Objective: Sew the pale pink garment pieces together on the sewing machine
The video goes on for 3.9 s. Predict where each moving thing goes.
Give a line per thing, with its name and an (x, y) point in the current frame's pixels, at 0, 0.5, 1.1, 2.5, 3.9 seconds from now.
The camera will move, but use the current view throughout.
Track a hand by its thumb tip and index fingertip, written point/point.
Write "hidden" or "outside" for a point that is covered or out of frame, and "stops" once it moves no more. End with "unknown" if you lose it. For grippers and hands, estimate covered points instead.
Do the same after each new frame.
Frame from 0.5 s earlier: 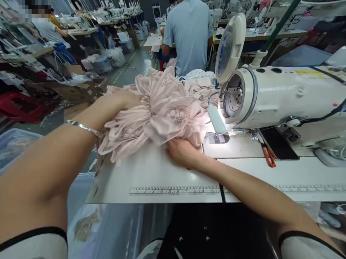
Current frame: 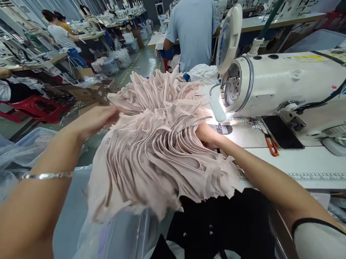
bundle of pale pink lace garment pieces: (159, 137) (159, 137) (161, 133) (156, 116) (152, 119)
left hand: (116, 104)/(119, 121) (134, 166)/(132, 167) (144, 141)/(137, 132) (204, 145)/(205, 152) (211, 144)/(209, 148)
right hand: (188, 125)/(184, 122) (191, 161)/(185, 148) (208, 171)/(207, 171) (248, 140)/(245, 137) (231, 141)/(229, 142)

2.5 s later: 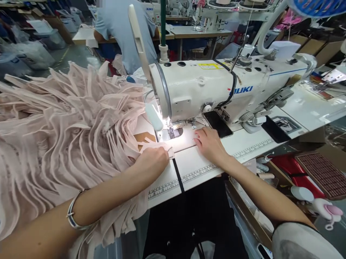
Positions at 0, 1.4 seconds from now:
left hand: (155, 156)/(159, 162) (163, 152)/(163, 157)
right hand: (195, 138)/(193, 136) (182, 144)/(182, 144)

